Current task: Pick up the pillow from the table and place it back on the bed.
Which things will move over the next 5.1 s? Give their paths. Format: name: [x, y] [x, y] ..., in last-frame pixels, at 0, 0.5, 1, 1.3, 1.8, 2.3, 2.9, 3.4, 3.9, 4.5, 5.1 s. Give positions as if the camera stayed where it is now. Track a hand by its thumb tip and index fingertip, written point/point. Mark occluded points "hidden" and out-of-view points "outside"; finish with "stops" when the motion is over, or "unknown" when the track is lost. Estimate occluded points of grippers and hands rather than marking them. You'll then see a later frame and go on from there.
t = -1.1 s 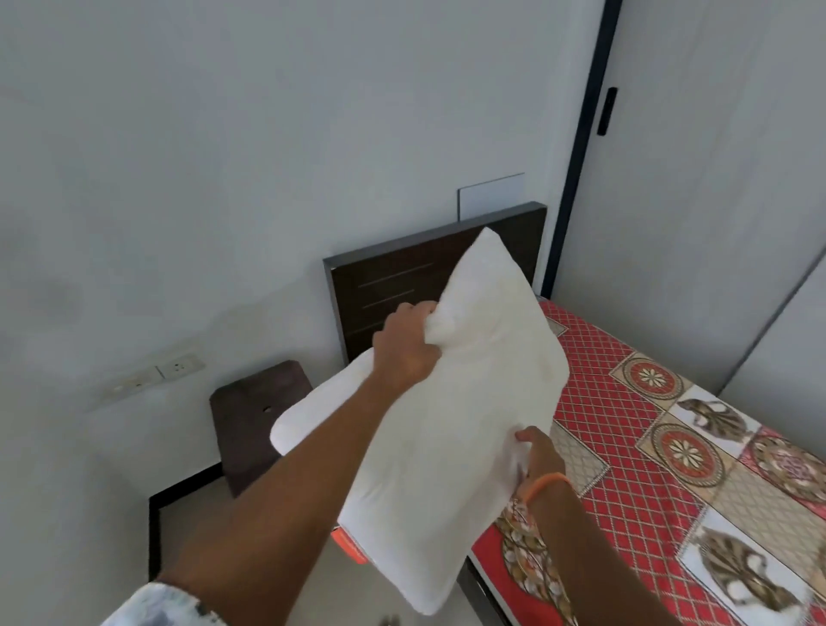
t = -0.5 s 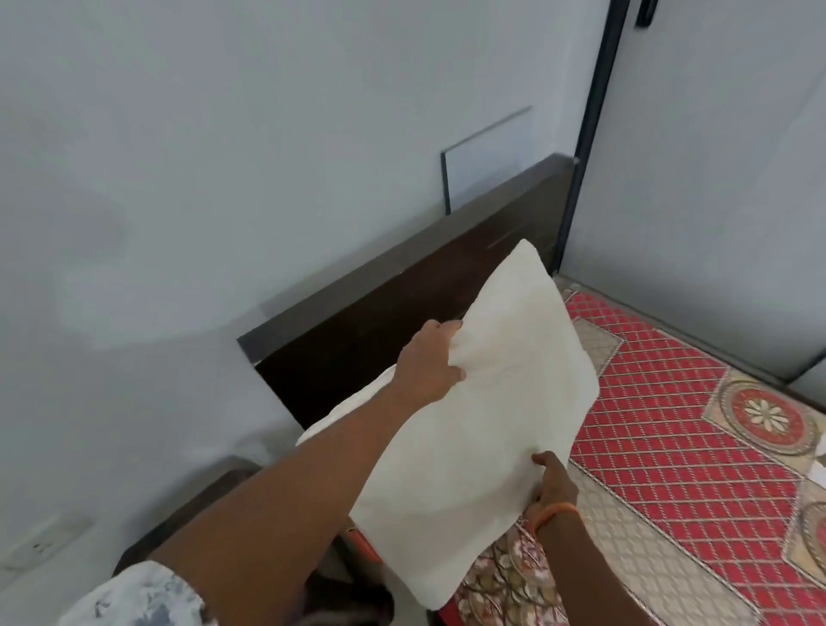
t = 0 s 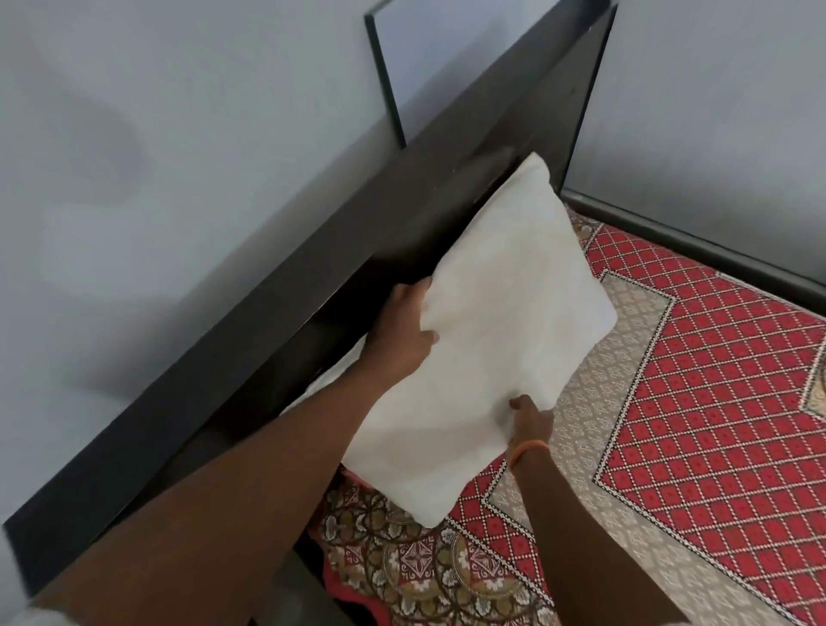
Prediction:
plain white pillow: [467, 346] [459, 348] [435, 314] stops
left hand: [432, 337]/[423, 281] [417, 373]/[395, 314] outside unknown
right hand: [509, 405]/[521, 410] [526, 409]/[562, 418] outside unknown

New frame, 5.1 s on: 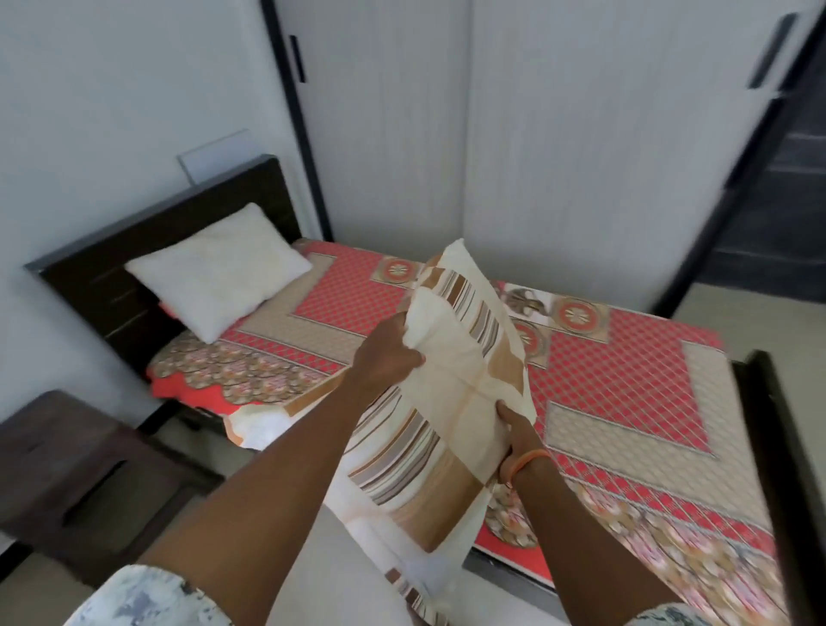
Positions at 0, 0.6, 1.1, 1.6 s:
brown and cream striped pillow: [432, 413] [259, 306] [231, 258] [247, 279]
left hand: [427, 361]/[412, 323] [229, 252]/[222, 237] [207, 209]/[204, 200] [203, 255]/[196, 256]
right hand: [491, 401]/[486, 411] [297, 292]/[302, 305] [258, 252]/[263, 262] [270, 274]/[278, 292]

